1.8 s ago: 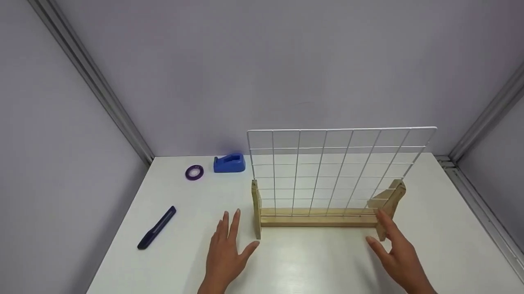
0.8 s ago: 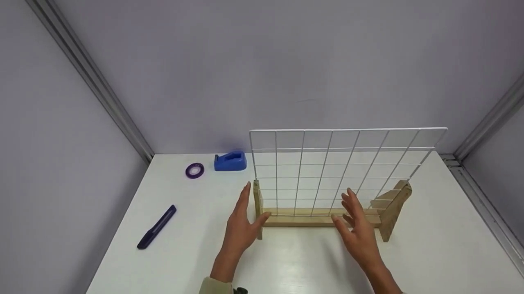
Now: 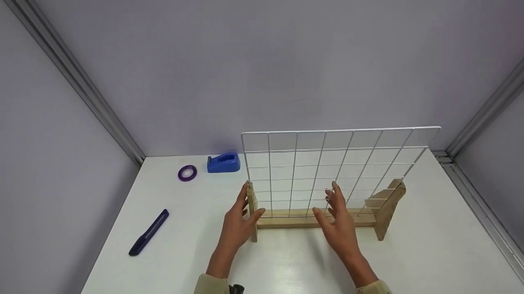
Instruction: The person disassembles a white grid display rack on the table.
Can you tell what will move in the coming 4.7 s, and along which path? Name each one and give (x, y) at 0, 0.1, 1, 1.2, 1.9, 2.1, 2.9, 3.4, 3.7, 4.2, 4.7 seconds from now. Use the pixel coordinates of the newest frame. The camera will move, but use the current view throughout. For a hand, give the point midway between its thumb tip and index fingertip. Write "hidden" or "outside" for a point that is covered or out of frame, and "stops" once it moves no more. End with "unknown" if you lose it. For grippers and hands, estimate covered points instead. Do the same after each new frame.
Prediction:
right hand: (323, 194) (322, 193) (318, 188) (318, 187) (318, 187) (318, 187) (319, 188) (318, 188) (318, 187) (319, 186) (319, 180)

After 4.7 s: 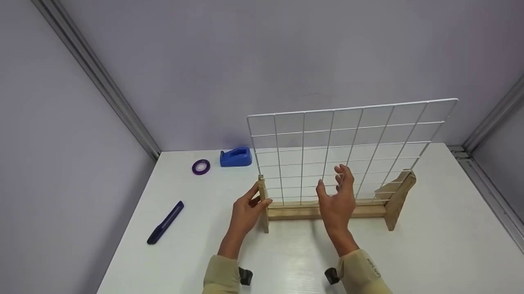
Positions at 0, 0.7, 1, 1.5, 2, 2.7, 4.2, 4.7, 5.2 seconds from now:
white wire grid panel: (337, 162) (339, 158) (339, 155) (340, 151) (343, 144) (347, 136) (355, 122) (357, 121) (357, 115)
right hand: (329, 172) (331, 168) (330, 168) (331, 163) (334, 159) (336, 152) (340, 141) (341, 140) (342, 135)

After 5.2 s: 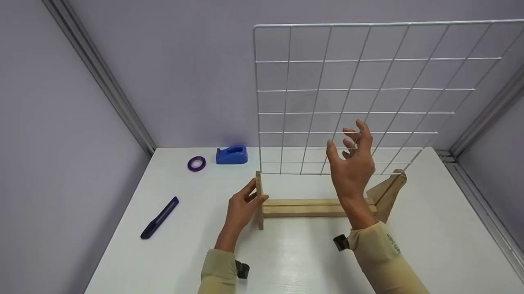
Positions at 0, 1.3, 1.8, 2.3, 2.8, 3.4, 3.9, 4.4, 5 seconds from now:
white wire grid panel: (356, 112) (352, 108) (351, 119) (353, 131) (360, 138) (357, 153) (360, 165) (358, 179) (359, 190)
wooden rack stand: (319, 208) (320, 207) (319, 207) (318, 204) (318, 203) (317, 201) (314, 197) (313, 196) (309, 195)
left hand: (262, 184) (262, 184) (262, 185) (261, 188) (261, 189) (260, 191) (258, 192) (257, 194) (256, 196)
right hand: (342, 131) (348, 128) (352, 135) (356, 146) (364, 153) (363, 165) (366, 175) (364, 185) (366, 195)

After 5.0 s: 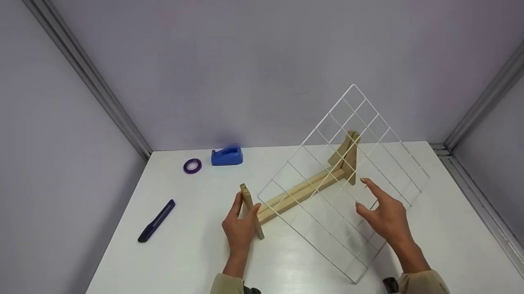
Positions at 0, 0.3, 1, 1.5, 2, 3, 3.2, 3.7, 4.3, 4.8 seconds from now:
white wire grid panel: (352, 185) (353, 191) (356, 196) (365, 202) (366, 206) (364, 214) (363, 216) (362, 221) (361, 223) (360, 226)
wooden rack stand: (303, 193) (300, 190) (297, 190) (296, 190) (297, 190) (290, 191) (289, 190) stops
left hand: (250, 196) (249, 198) (245, 197) (252, 195) (251, 201) (248, 205) (247, 207) (245, 209) stops
right hand: (359, 190) (361, 195) (365, 197) (375, 201) (376, 206) (373, 213) (373, 215) (373, 220) (370, 224) (370, 227)

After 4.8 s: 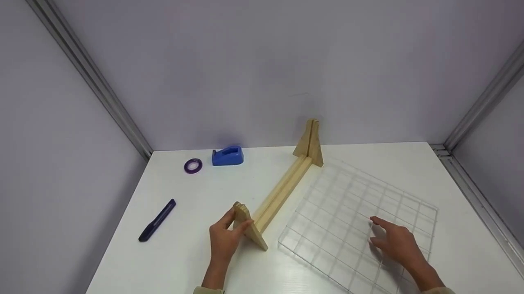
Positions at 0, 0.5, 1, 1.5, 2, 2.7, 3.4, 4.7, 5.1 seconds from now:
left hand: (245, 210) (245, 210) (245, 210) (245, 210) (245, 209) (247, 210) (252, 215) (254, 221) (256, 225)
right hand: (370, 227) (369, 228) (367, 231) (368, 231) (367, 232) (363, 230) (349, 223) (341, 231) (344, 230)

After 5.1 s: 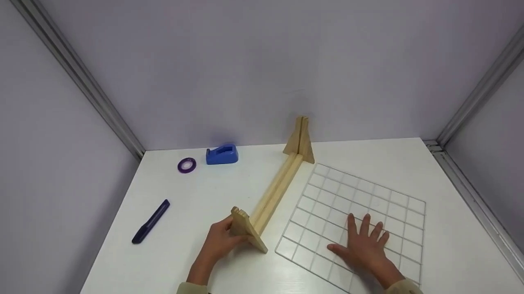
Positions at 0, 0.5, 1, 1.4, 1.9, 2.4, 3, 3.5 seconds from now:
white wire grid panel: (353, 225) (354, 221) (354, 218) (353, 215) (353, 211) (353, 208) (351, 206) (349, 204)
wooden rack stand: (278, 190) (277, 191) (275, 192) (274, 193) (271, 194) (260, 192) stops
left hand: (251, 225) (252, 228) (253, 235) (255, 239) (257, 242) (259, 242) (261, 248) (261, 250)
right hand: (339, 228) (340, 226) (340, 223) (340, 220) (341, 217) (340, 215) (338, 212) (338, 210)

